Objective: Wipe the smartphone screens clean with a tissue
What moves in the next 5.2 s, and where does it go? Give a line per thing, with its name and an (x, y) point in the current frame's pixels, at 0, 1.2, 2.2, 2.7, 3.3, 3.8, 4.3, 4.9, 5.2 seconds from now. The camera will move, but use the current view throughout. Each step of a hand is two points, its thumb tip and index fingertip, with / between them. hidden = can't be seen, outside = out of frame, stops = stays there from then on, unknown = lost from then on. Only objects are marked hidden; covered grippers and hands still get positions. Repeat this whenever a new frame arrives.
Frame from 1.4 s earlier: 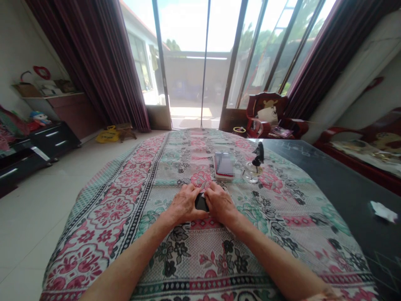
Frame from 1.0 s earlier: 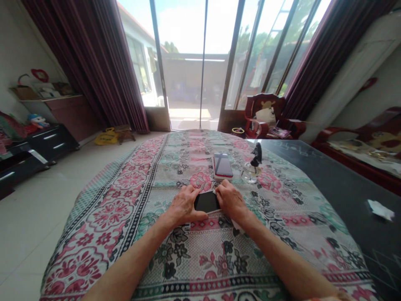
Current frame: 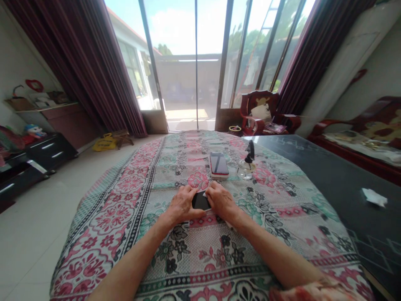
white smartphone: (199, 201) (198, 197) (195, 193) (191, 188) stops
white tissue: (227, 219) (241, 213) (239, 213) (231, 215) (226, 218) stops
left hand: (203, 213)/(200, 193) (186, 205)/(192, 187) (200, 204)/(207, 184) (195, 198)/(200, 177) (195, 199)/(200, 178) (196, 196)/(200, 177) stops
right hand: (209, 194)/(209, 198) (225, 187)/(222, 190) (224, 189)/(220, 192) (213, 188)/(210, 189) (209, 189)/(207, 191) (209, 189)/(207, 190) (211, 188)/(208, 190) (213, 185)/(209, 186) (212, 188)/(207, 189)

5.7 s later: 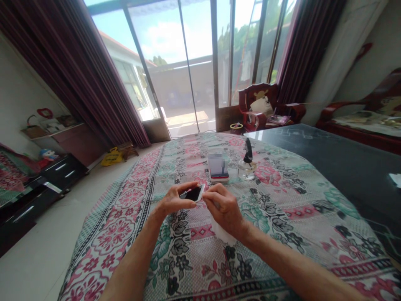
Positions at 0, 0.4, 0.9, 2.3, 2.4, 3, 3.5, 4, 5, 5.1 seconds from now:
white smartphone: (189, 195) (189, 194) (189, 193) (193, 207) (194, 206) (185, 205) (186, 208) (183, 210) (183, 214) (182, 214)
white tissue: (222, 230) (222, 230) (221, 229) (229, 221) stops
left hand: (194, 205)/(197, 183) (194, 204)/(197, 183) (194, 203)/(197, 183) (190, 219)/(198, 196) (188, 217)/(196, 197) (187, 198)/(179, 191) (177, 214)/(197, 195) (193, 227)/(198, 202) (186, 234)/(195, 204) (187, 234)/(195, 208)
right hand: (206, 196)/(201, 198) (206, 196)/(201, 197) (205, 196)/(200, 197) (213, 193)/(210, 197) (213, 193)/(210, 196) (213, 194)/(211, 197) (213, 194)/(210, 196) (214, 196)/(210, 197) (213, 197)/(211, 200) (213, 197)/(212, 200)

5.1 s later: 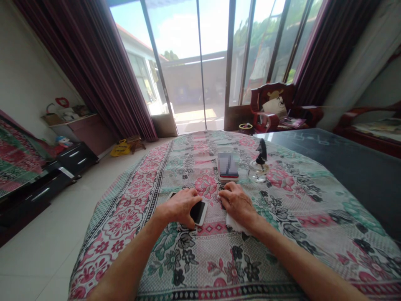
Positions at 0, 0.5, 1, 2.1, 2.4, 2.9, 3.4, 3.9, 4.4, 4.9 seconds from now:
white smartphone: (190, 209) (188, 202) (188, 197) (187, 196) (185, 193) (188, 196) (186, 194) (188, 197) (186, 195) (188, 198)
white tissue: (235, 223) (236, 221) (231, 219) (214, 217) (213, 225) (215, 219) (212, 228) (214, 221) (212, 228) (215, 222)
left hand: (194, 229)/(203, 205) (194, 218)/(203, 196) (194, 212)/(203, 191) (192, 208)/(200, 189) (191, 205)/(197, 186) (194, 209)/(202, 188) (191, 205)/(198, 187) (194, 211)/(202, 190) (191, 207)/(198, 187) (194, 212)/(201, 192)
right hand: (221, 196)/(220, 199) (224, 194)/(220, 195) (216, 191)/(213, 192) (206, 189)/(203, 190) (203, 195)/(199, 195) (207, 189)/(204, 190) (203, 196)/(199, 198) (207, 190)/(204, 192) (203, 196)/(200, 198) (207, 191)/(205, 193)

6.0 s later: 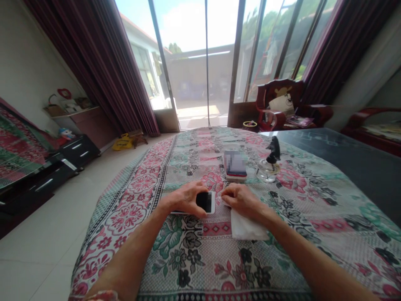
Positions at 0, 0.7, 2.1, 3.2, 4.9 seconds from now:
white smartphone: (197, 202) (190, 203) (187, 201) (233, 155) (234, 160)
white tissue: (246, 225) (258, 235) stops
left hand: (205, 217)/(210, 198) (199, 190)/(192, 191) (185, 196)/(188, 189) (228, 153)/(227, 149) (230, 162)/(232, 161)
right hand: (222, 196)/(225, 203) (205, 215)/(205, 224) (202, 225)/(197, 214) (244, 160)/(243, 156) (239, 166)/(240, 160)

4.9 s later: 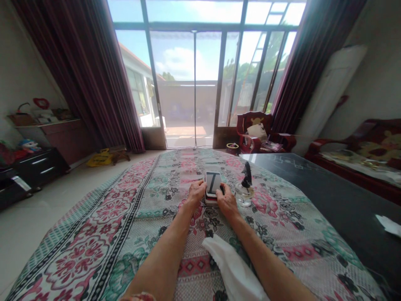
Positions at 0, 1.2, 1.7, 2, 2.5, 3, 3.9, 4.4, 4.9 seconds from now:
white smartphone: (213, 183) hidden (211, 185) (199, 190) (125, 211) (88, 222) (83, 225) stops
stack of smartphones: (212, 197) hidden (209, 202) (191, 213) (100, 247) (63, 256) stops

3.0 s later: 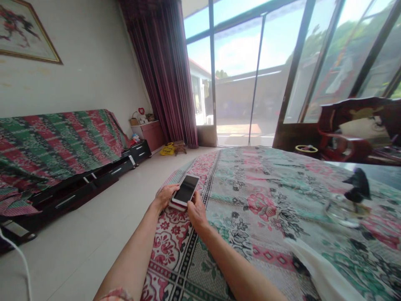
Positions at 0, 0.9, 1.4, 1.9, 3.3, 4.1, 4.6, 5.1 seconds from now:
white tissue: (326, 272) (326, 272) (326, 272) (326, 272) (274, 229) (273, 219) (275, 220) (274, 217)
left hand: (182, 189)/(186, 186) (182, 185)/(186, 186) (181, 184)/(184, 186) (179, 182)/(181, 189) (283, 210)/(278, 217) (267, 202)/(266, 208) (273, 202)/(268, 206) (268, 192)/(278, 200)
right hand: (189, 201)/(188, 191) (189, 204)/(186, 193) (188, 206)/(185, 193) (190, 206)/(187, 195) (283, 215)/(287, 222) (277, 213)/(268, 209) (279, 206)/(280, 207) (285, 201)/(282, 205)

